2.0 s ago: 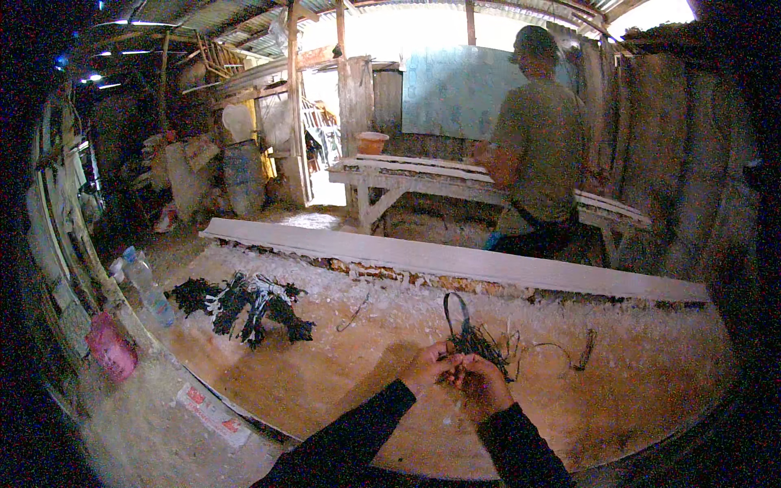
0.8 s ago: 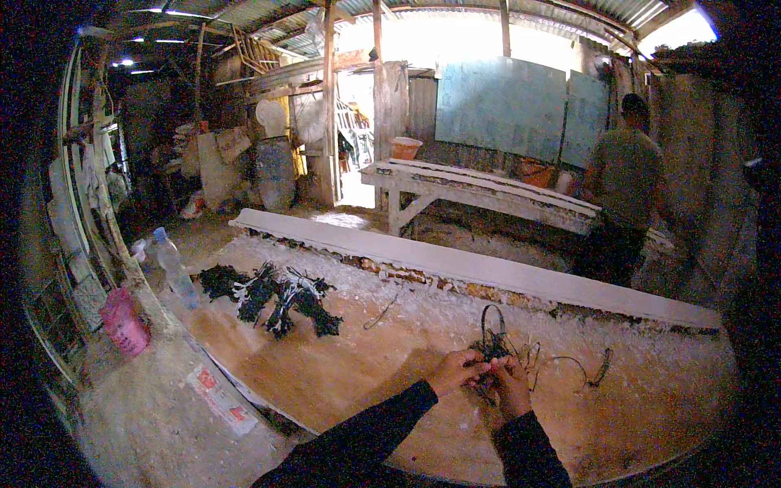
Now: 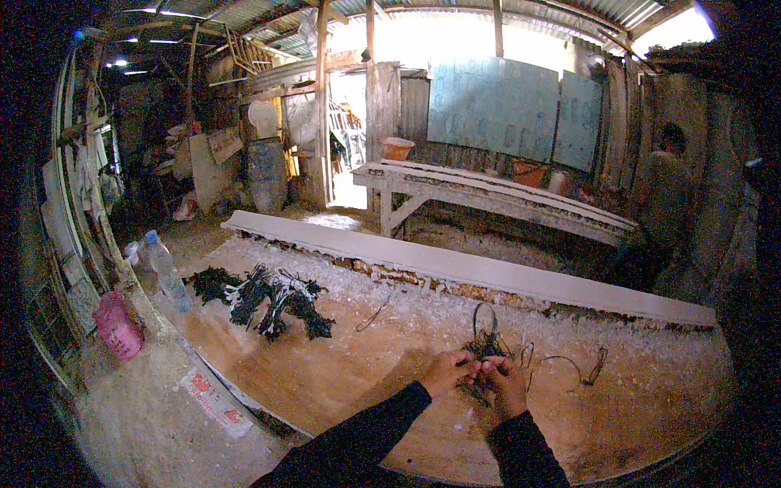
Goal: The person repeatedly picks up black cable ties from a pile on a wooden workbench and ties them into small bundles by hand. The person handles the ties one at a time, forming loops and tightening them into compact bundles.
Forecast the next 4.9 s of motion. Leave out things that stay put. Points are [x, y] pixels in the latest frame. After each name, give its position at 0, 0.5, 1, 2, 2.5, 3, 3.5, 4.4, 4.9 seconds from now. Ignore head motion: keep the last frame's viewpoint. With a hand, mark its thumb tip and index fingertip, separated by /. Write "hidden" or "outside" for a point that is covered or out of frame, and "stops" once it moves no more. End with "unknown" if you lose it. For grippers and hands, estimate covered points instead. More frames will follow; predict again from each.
black plastic tie strand: [483, 344] [482, 344] [482, 344] [482, 368] [486, 349] [487, 361] [479, 358] [481, 369] [484, 366]
left hand: [479, 363]/[477, 367] [478, 361]/[477, 369] [477, 365]/[476, 369] [480, 379]/[476, 372] [478, 368]/[476, 369] [473, 367]/[475, 369] [471, 370]/[475, 373] [476, 366]/[479, 369] [485, 367]/[486, 365]
right hand: [486, 364]/[486, 364] [485, 368]/[485, 362] [483, 370]/[485, 365] [484, 369]/[487, 370] [490, 368]/[490, 368] [481, 381]/[487, 369] [485, 373]/[485, 368] [486, 371]/[489, 367] [488, 365]/[491, 366]

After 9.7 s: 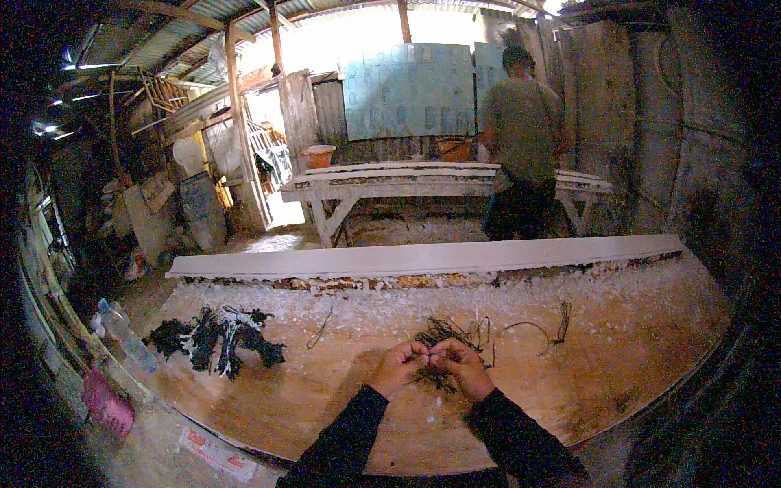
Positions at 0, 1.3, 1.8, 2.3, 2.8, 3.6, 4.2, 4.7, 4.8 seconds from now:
black plastic tie strand: [428, 357] [432, 359] [434, 358] [438, 374] [440, 384] [440, 352] [428, 359] stops
left hand: [428, 355]/[426, 353] [430, 359]/[431, 356] [433, 358]/[431, 359] [436, 374]/[438, 380] [433, 382]/[433, 386] [447, 373]/[440, 348] [413, 347]/[414, 346] [406, 345]/[408, 344] [408, 343]/[409, 345]
right hand: [435, 360]/[435, 354] [433, 361]/[437, 353] [436, 353]/[435, 354] [441, 365]/[436, 378] [439, 375]/[438, 381] [443, 350]/[452, 351] [448, 351]/[456, 348] [454, 354]/[446, 345] [456, 349]/[448, 342]

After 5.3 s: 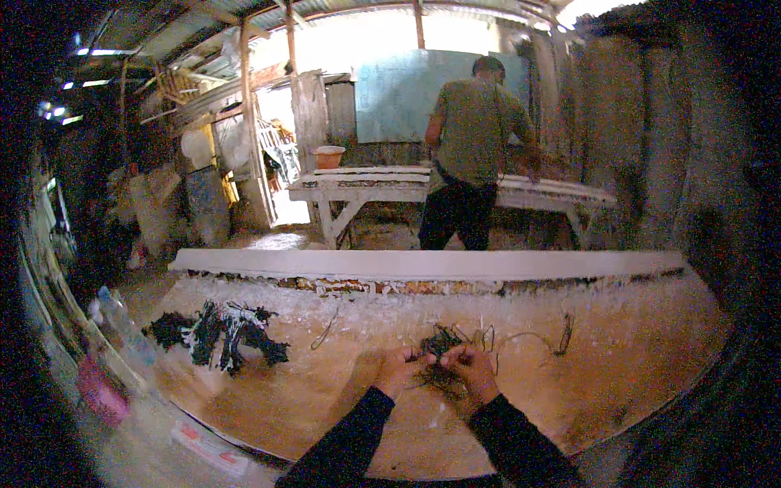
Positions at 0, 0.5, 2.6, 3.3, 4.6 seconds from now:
black plastic tie strand: [436, 361] [444, 356] [449, 365] stops
left hand: [434, 358]/[426, 362] [450, 381]/[439, 380] [440, 376]/[440, 368] [445, 378]/[437, 373] [439, 382]/[436, 377]
right hand: [447, 362]/[450, 360] [448, 356]/[454, 346] [454, 359]/[455, 354] [465, 347]/[466, 343] [454, 353]/[457, 351]

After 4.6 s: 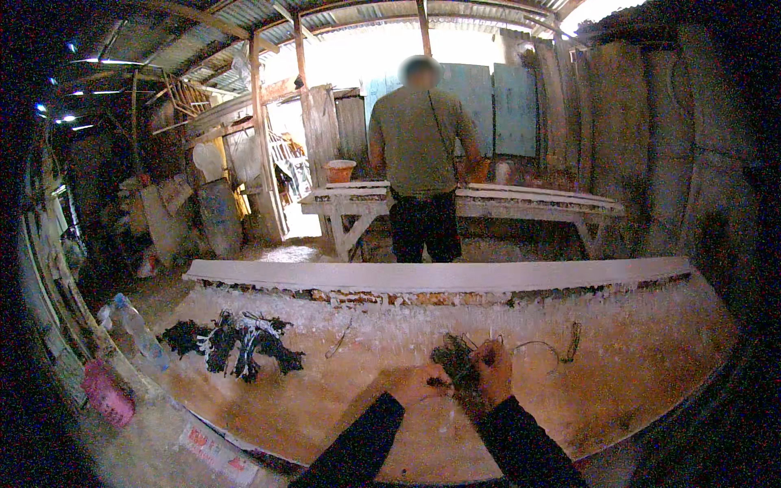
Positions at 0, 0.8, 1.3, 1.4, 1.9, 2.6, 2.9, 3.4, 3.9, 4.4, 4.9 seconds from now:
black plastic tie strand: [460, 368] [421, 370] [437, 373] [440, 374] [469, 373] [420, 373] [431, 376] [467, 372] [422, 371] [443, 376] [463, 373]
left hand: [450, 390]/[446, 384] [415, 355]/[412, 352] [430, 363]/[427, 361] [434, 363]/[431, 361] [468, 396]/[463, 392] [415, 355]/[411, 354] [427, 362]/[426, 358] [458, 393]/[451, 390] [414, 353]/[411, 354] [436, 369]/[434, 367] [466, 396]/[464, 396]
right hand: [464, 360]/[467, 359] [435, 394]/[432, 394] [449, 382]/[451, 379] [453, 373]/[460, 371] [474, 352]/[476, 352] [434, 399]/[431, 395] [440, 392]/[445, 389] [471, 358]/[474, 354] [435, 396]/[435, 394] [451, 375]/[455, 372] [470, 355]/[470, 349]

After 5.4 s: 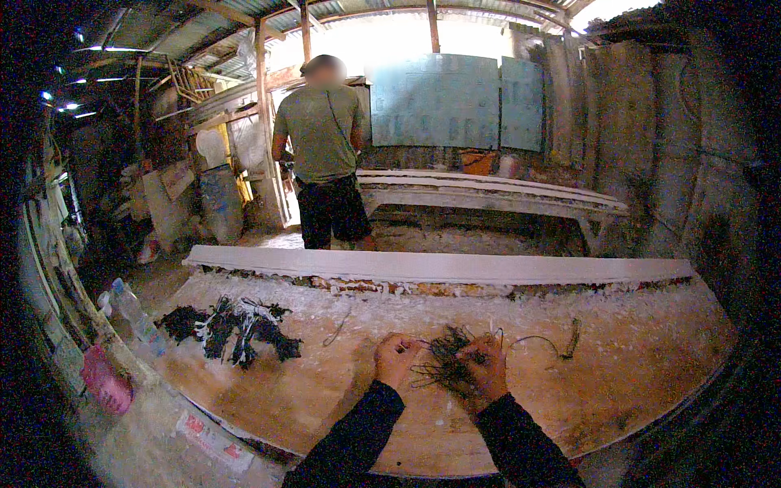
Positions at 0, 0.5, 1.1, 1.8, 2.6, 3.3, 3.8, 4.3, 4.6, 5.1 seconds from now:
black plastic tie strand: [438, 362] [424, 369] [464, 366] [443, 364] [433, 364] [416, 368] [421, 366] [447, 365] [446, 365] [440, 363]
left hand: [420, 344]/[414, 345] [418, 348]/[414, 346] [467, 389]/[467, 388] [427, 347]/[426, 347] [408, 336]/[408, 339] [404, 339]/[401, 344] [410, 345]/[426, 350] [417, 341]/[427, 349] [417, 342]/[428, 348] [433, 348]/[446, 348]
right hand: [461, 360]/[463, 358] [430, 391]/[430, 387] [472, 354]/[475, 352] [466, 355]/[470, 353] [447, 367]/[450, 366] [429, 386]/[426, 382] [427, 379]/[431, 377] [481, 352]/[488, 346] [475, 361]/[481, 353] [444, 374]/[442, 371]

